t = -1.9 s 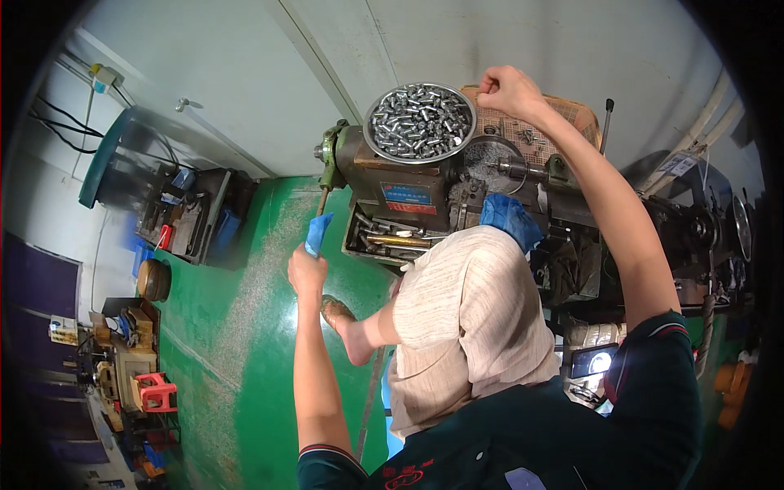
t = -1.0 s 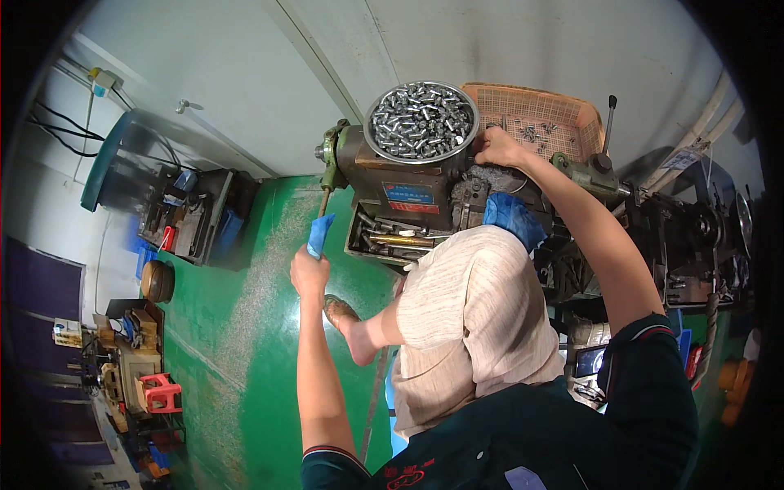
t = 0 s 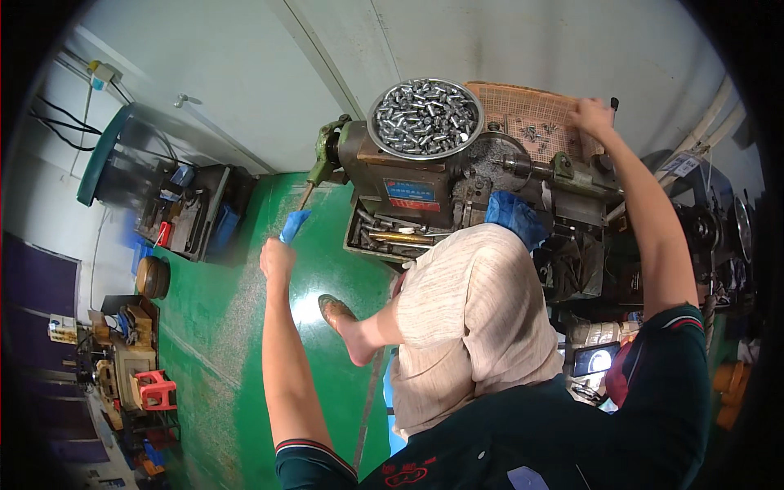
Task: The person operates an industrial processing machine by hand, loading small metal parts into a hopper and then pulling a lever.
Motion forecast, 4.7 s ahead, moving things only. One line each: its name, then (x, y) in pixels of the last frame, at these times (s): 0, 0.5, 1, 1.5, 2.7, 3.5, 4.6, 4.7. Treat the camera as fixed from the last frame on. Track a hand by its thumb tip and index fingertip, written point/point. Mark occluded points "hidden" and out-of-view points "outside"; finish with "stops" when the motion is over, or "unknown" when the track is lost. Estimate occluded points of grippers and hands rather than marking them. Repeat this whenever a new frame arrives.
lever with blue-wrapped handle: (295, 220) (295, 221) (297, 218) (297, 219) (320, 224) stops
steel lever with black grip: (612, 113) (638, 186) (639, 194) (638, 196) (621, 130) stops
left hand: (283, 249)/(282, 246) (285, 247)/(281, 244) (288, 244)/(283, 242) (286, 247)/(284, 242) (315, 252)/(309, 249) stops
right hand: (572, 114)/(582, 113) (651, 194)/(662, 205) (647, 202)/(660, 216) (646, 204)/(658, 216) (475, 158)/(475, 149) (448, 115)/(455, 110) (478, 158)/(481, 147) (476, 161)/(480, 150)

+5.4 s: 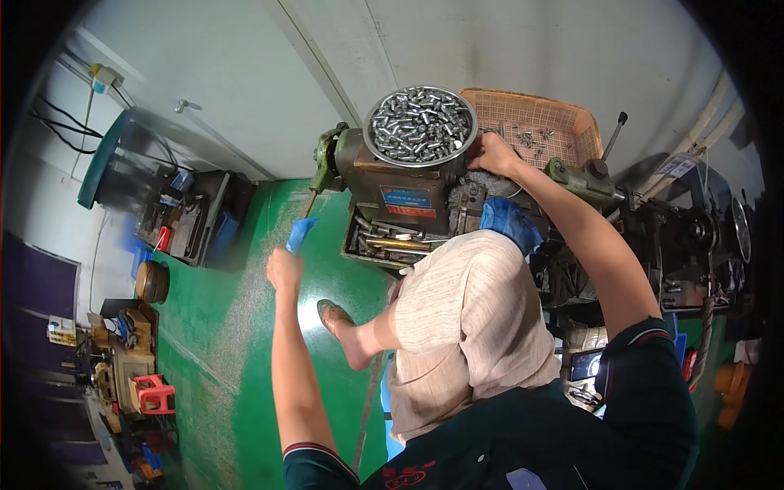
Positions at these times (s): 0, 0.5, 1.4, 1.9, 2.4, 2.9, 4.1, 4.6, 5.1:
lever with blue-wrapped handle: (301, 229) (292, 227) (298, 219) (301, 217) (297, 221) (297, 223) (324, 226) stops
steel lever with black grip: (614, 136) (614, 136) (627, 191) (631, 191) (631, 192) (617, 145) stops
left hand: (291, 257)/(288, 252) (282, 255)/(280, 252) (287, 252)/(285, 247) (291, 250)/(289, 247) (288, 252)/(286, 248) (283, 253)/(282, 248) (320, 260)/(314, 250) stops
right hand: (469, 166)/(468, 154) (567, 116)/(574, 115) (643, 196)/(657, 201) (643, 197)/(658, 202) (644, 198)/(657, 201) (526, 142)/(528, 135) (507, 103)/(511, 98) (453, 124)/(455, 115) (487, 126)/(489, 121)

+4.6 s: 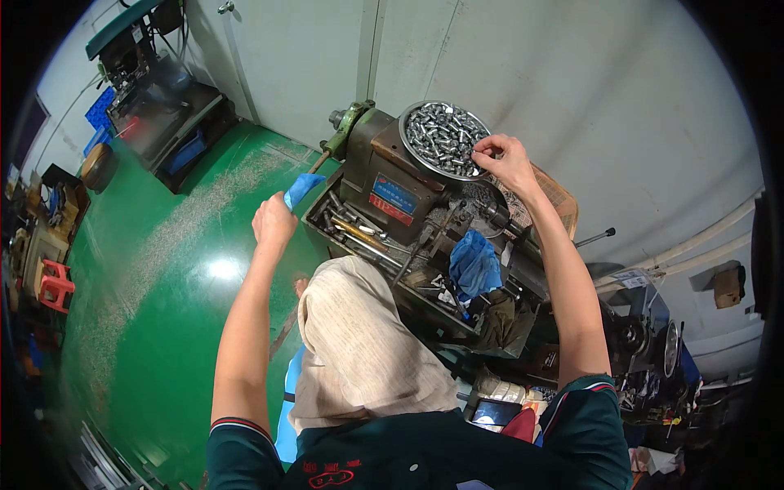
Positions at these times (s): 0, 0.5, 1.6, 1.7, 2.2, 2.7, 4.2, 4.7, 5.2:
lever with blue-wrapped handle: (305, 184) (306, 183) (284, 172) (281, 170) (282, 169) (282, 168) (281, 169) (282, 172) (308, 187)
steel lever with black grip: (594, 238) (594, 238) (594, 238) (594, 238) (594, 252) (588, 280) (593, 230) stops
left hand: (286, 213)/(284, 202) (289, 213)/(285, 203) (260, 197)/(261, 191) (254, 195)/(255, 190) (254, 194)/(255, 190) (253, 192)/(256, 187) (256, 193)/(256, 187) (258, 197)/(259, 192) (289, 213)/(287, 205)
right hand: (477, 154)/(481, 148) (495, 171)/(498, 168) (470, 193)/(471, 185) (481, 187)/(482, 185) (601, 244)/(605, 252) (595, 292)/(601, 309) (555, 210)/(561, 204) (474, 197)/(479, 195) (468, 194)/(469, 188)

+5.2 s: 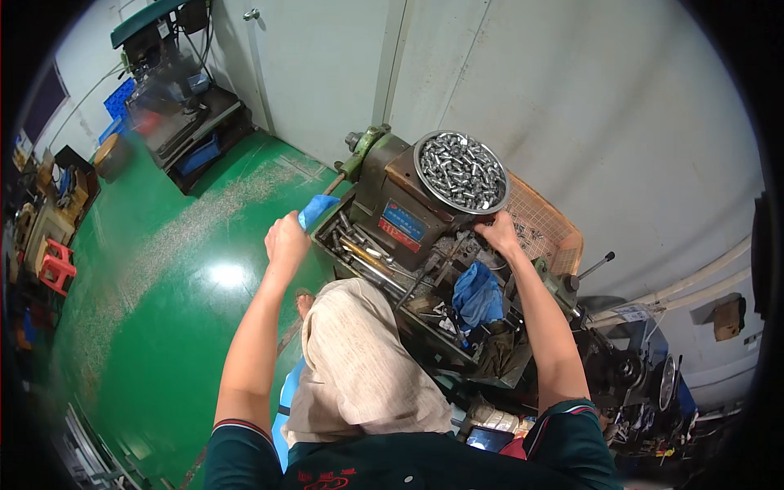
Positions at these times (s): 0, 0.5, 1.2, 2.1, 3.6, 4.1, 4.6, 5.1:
lever with blue-wrapped handle: (320, 207) (317, 207) (321, 206) (319, 206) (292, 187) stops
steel lever with black grip: (595, 266) (595, 266) (595, 266) (595, 266) (595, 266) (593, 274) (587, 313) (586, 313)
small metal part: hidden hidden (479, 198) (528, 189) hidden hidden hidden hidden
left hand: (298, 231)/(297, 223) (297, 232)/(297, 224) (299, 231)/(298, 223) (300, 231)/(297, 223) (267, 206)/(270, 202) stops
right hand: (476, 225)/(477, 218) (516, 196)/(522, 197) (480, 200)/(489, 204) (528, 191)/(528, 189) (478, 224)/(479, 218) (595, 260)/(601, 265) (595, 325)/(601, 342) (593, 326)/(598, 343)

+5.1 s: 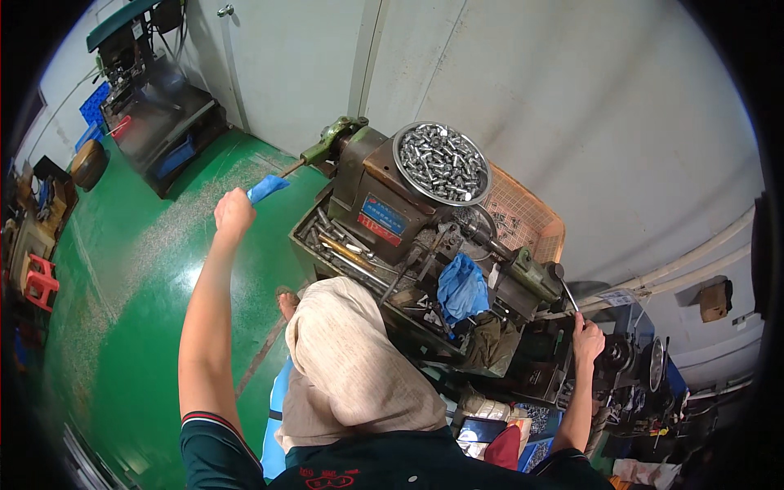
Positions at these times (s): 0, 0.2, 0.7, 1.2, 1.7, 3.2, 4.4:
lever with blue-wrapped handle: (270, 185) (271, 186) (268, 184) (269, 186) (299, 205) (278, 202) (270, 197)
steel lever with black grip: (572, 300) (572, 300) (575, 292) (575, 242) stops
left hand: (242, 208)/(246, 202) (243, 209)/(247, 202) (242, 207)/(244, 201) (240, 209)/(242, 204) (275, 231)/(274, 221) (269, 224)/(262, 214) (260, 222)/(252, 219)
right hand: (579, 312)/(585, 328) (579, 313)/(585, 330) (586, 304)/(597, 309) (476, 221)/(478, 220) (463, 219)/(464, 216) (450, 233)/(447, 232) (505, 180)/(508, 176)

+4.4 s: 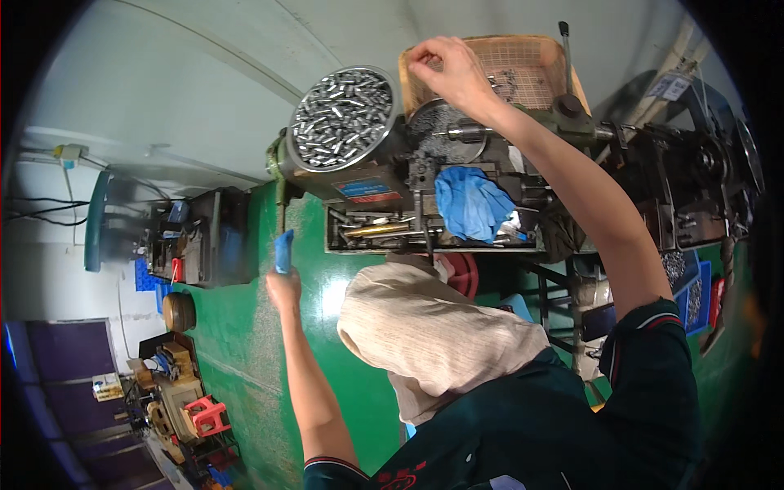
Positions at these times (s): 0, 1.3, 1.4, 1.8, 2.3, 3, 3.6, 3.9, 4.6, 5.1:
steel lever with black grip: (567, 56) (567, 56) (567, 56) (567, 56) (567, 56) (618, 124) (616, 127) (616, 129) (594, 54) (568, 56)
small metal part: (409, 62) (423, 108) (421, 108) hidden hidden hidden hidden hidden hidden hidden
left hand: (291, 267)/(285, 268) (296, 265)/(289, 265) (296, 265)/(289, 266) (296, 264)/(288, 266) (267, 267)/(265, 267) (269, 265)/(265, 267) (271, 262)/(266, 267) (272, 261)/(267, 268) (269, 264)/(266, 265) (277, 268)/(274, 269)
right hand: (419, 65)/(420, 56) (426, 133)/(429, 119) (424, 134)/(428, 121) (425, 135)/(422, 124) (453, 85)/(456, 79) (634, 130)/(653, 144) (631, 139)/(652, 153) (630, 139)/(651, 155) (550, 68)/(555, 54) (425, 128)/(428, 115)

